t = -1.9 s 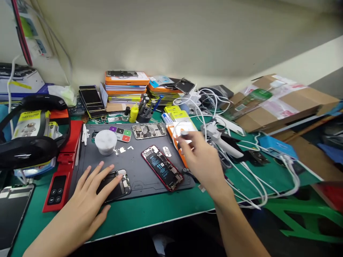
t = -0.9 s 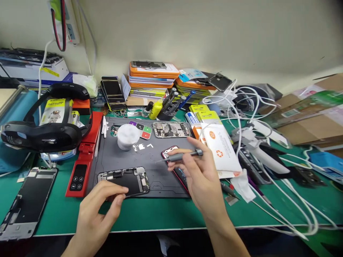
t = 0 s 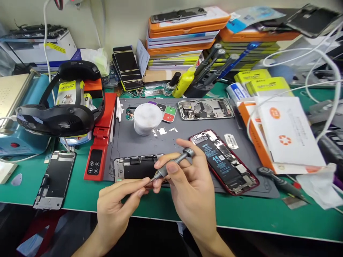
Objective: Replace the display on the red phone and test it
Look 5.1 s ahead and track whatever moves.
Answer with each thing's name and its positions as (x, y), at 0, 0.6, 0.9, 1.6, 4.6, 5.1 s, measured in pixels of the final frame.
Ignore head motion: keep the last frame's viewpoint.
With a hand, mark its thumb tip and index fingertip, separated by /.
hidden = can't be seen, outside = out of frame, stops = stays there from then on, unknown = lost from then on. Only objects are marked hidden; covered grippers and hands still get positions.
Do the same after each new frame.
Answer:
left hand: (143, 188)/(151, 179) (142, 188)/(153, 178) (143, 188)/(154, 178) (145, 193)/(155, 182) (151, 179)/(166, 167) (151, 180)/(167, 166)
right hand: (170, 158)/(176, 144) (169, 157)/(174, 144) (167, 157)/(173, 145) (178, 154)/(175, 140) unknown

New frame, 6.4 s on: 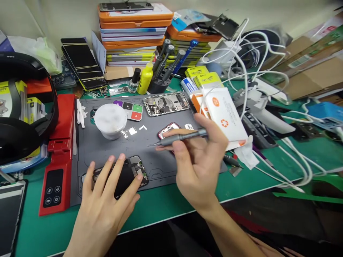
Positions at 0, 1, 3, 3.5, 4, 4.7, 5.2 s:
gray precision screwdriver: (180, 138) (166, 186) hidden hidden (174, 176) (157, 169) (157, 170)
left hand: (131, 191)/(140, 176) (145, 219)/(156, 209) (126, 196)/(145, 181) (126, 198)/(145, 180) (137, 196)/(145, 179) (132, 193)/(143, 181) (132, 192)/(144, 180)
right hand: (177, 144)/(195, 117) (170, 183)/(175, 158) unknown

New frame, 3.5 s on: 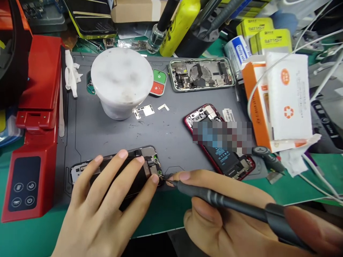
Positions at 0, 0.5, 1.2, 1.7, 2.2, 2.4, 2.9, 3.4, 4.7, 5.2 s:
gray precision screwdriver: hidden (228, 194) (193, 176) (191, 176) (191, 175) (191, 174) (205, 178) (189, 177) hidden hidden
left hand: (128, 202)/(157, 180) (143, 199)/(158, 179) (136, 193)/(154, 181) (136, 193)/(155, 179) (138, 194)/(153, 181) (138, 194)/(154, 180) (142, 196)/(154, 178) (138, 194)/(152, 180) (133, 196)/(156, 176) (133, 195)/(155, 178)

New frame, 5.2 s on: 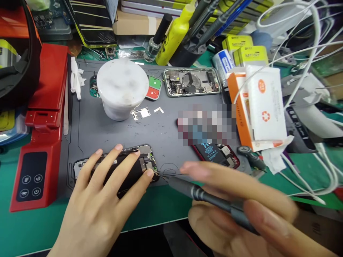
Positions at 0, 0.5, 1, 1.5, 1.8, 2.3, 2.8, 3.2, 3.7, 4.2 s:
gray precision screwdriver: hidden (198, 194) (268, 181) (203, 114) (191, 193) (175, 186) (173, 188) (170, 187) (164, 187) (160, 183)
left hand: (132, 189)/(151, 173) (132, 188)/(150, 173) (121, 184)/(148, 172) (122, 189)/(144, 178) (131, 213)/(143, 200) (127, 218)/(148, 218) (129, 218)/(147, 216) (131, 224)/(148, 221) (132, 224)/(150, 227) (133, 224)/(152, 224)

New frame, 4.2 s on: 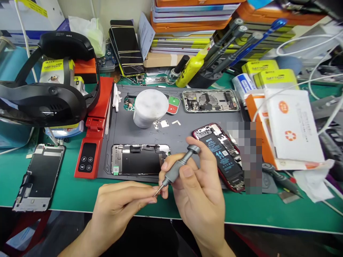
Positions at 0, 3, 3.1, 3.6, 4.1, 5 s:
gray precision screwdriver: (177, 168) (198, 170) (199, 167) (187, 182) (182, 176) (178, 174)
left hand: (154, 199)/(169, 194) (153, 179)/(161, 165) (154, 180)/(161, 166) (150, 198)/(159, 195) (148, 198)/(162, 192) (155, 212)/(163, 191)
right hand: (186, 162)/(189, 141) (178, 175)/(207, 158) (186, 173)/(227, 152) (189, 185)/(219, 156) (187, 178)/(209, 150) (188, 171)/(195, 141)

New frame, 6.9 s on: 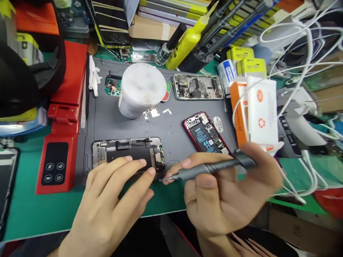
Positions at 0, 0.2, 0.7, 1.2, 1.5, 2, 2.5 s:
gray precision screwdriver: (206, 168) (209, 193) (191, 191) (187, 188) (178, 178) (174, 177) (171, 175)
left hand: (143, 188)/(152, 173) (152, 219)/(160, 198) (140, 210)/(155, 208) (138, 218)/(157, 212) (146, 217)/(166, 218) (142, 213)/(162, 217) (143, 211)/(161, 218)
right hand: (193, 174)/(234, 148) (209, 193)/(261, 157) (195, 188)/(222, 153) (193, 187)/(215, 150) (189, 170)/(191, 138) (182, 171)/(183, 137) (180, 168)/(178, 136)

